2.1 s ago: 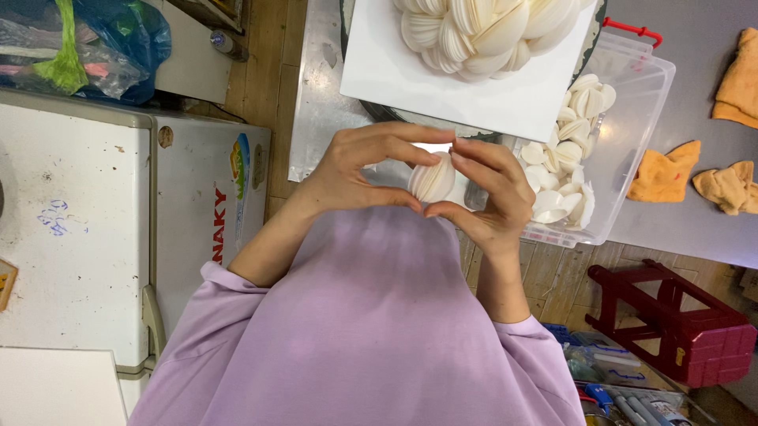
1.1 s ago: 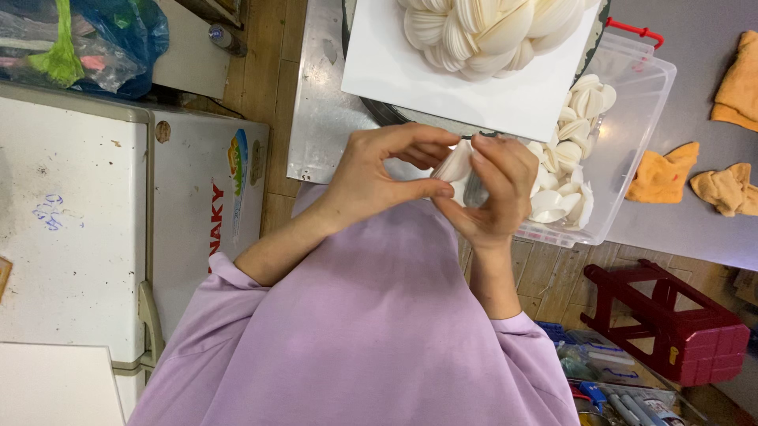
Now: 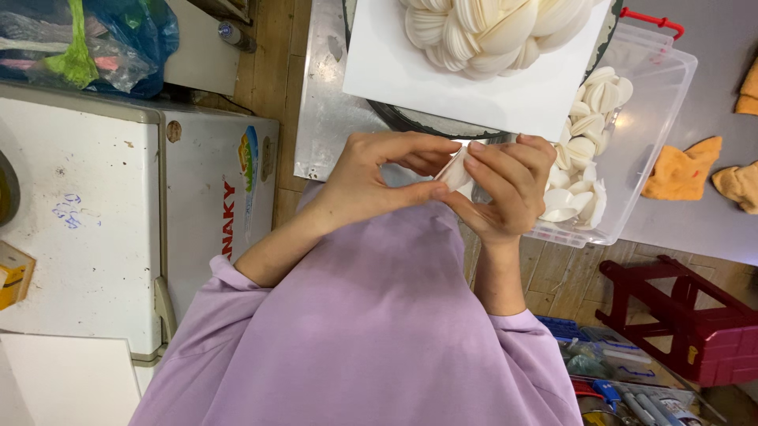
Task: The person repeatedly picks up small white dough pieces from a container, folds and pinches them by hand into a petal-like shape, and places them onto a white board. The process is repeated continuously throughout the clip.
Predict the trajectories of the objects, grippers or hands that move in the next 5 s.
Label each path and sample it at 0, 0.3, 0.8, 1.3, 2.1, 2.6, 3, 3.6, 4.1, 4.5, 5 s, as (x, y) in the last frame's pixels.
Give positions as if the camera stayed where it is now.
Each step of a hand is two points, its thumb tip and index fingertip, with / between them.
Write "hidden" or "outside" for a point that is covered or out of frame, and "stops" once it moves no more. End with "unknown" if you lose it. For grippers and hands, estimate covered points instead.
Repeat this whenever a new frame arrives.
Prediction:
white layered petal piece: (456, 172) (454, 171) (448, 172) (465, 140) outside outside outside outside stops
white petal cake on square board: (480, 35) (480, 35) (480, 35) (480, 35) outside (490, 6) stops
left hand: (442, 191)/(452, 147) (438, 176)/(454, 140) (426, 199)/(453, 135) (419, 174)/(431, 105) (439, 191)/(458, 154) (438, 192)/(458, 154) (439, 191)/(459, 154) (437, 194)/(456, 160) (441, 24)/outside (455, 16)/outside outside
right hand: (428, 191)/(469, 163) (428, 194)/(473, 163) (425, 189)/(506, 149) (438, 159)/(511, 104) (462, 8)/outside (473, 5)/outside (488, 4)/outside outside (531, 40)/outside (530, 59)/outside (588, 118)/(615, 66)

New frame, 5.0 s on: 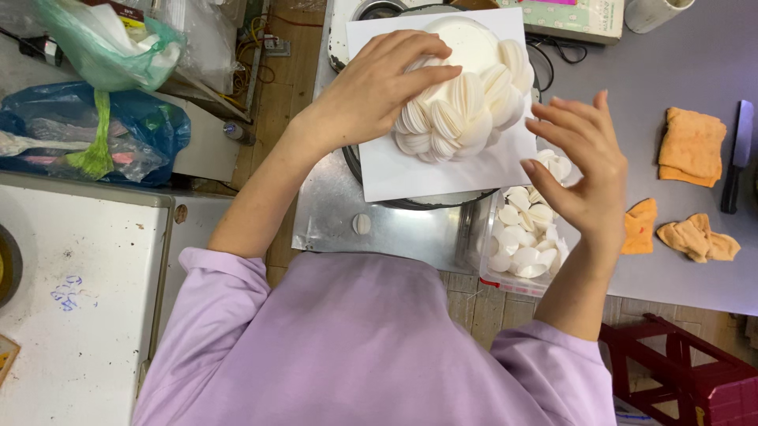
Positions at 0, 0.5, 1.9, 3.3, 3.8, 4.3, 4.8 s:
white folded petal piece: hidden hidden hidden hidden hidden (555, 201) (455, 209)
left hand: (412, 88)/(454, 69) (424, 143)/(428, 54) (461, 229)/(475, 194) (423, 222)/(438, 200) (424, 223)/(436, 203) (434, 223)/(446, 205) (446, 225)/(448, 189)
right hand: (522, 160)/(530, 123) (525, 208)/(538, 186) (455, 229)/(479, 205) (517, 185)/(520, 179) (514, 197)/(524, 186) (539, 210)/(551, 197) (455, 231)/(458, 197)

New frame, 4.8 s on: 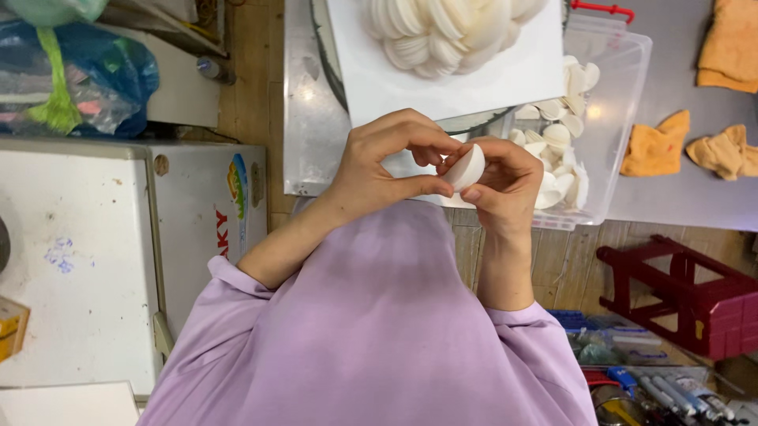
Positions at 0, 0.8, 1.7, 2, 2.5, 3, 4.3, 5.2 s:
white folded petal piece: (465, 167) (436, 161) (431, 158) (442, 166) (432, 167) (423, 163) stops
left hand: (455, 189)/(457, 145) (423, 155)/(418, 126) (424, 155)/(408, 137) (429, 175)/(432, 155) (442, 207)/(428, 156) (430, 157)/(411, 148) (439, 205)/(423, 155) (422, 163)/(402, 138)
right hand: (466, 192)/(468, 149) (450, 165)/(452, 146) (441, 169)/(447, 161) (462, 172)/(455, 162) (456, 181)/(451, 170) (436, 179)/(445, 169) (450, 181)/(445, 174) (447, 168)/(444, 163)

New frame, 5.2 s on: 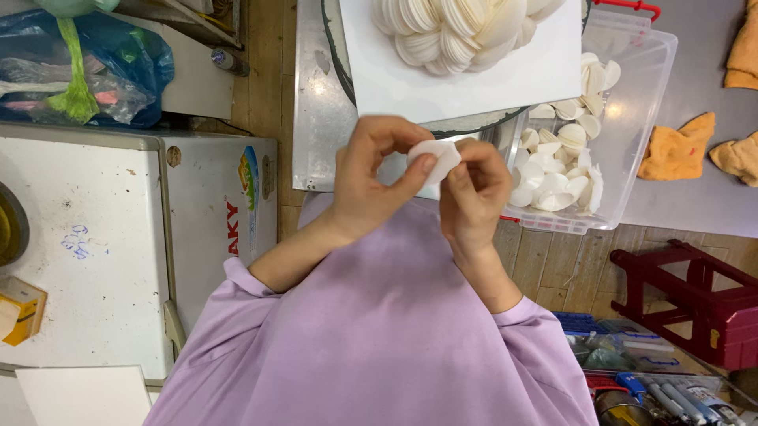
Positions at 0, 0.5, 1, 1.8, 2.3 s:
left hand: (431, 159)/(412, 132) (440, 206)/(431, 151) (445, 208)/(430, 154) (431, 158)/(423, 141) (427, 155)/(415, 138)

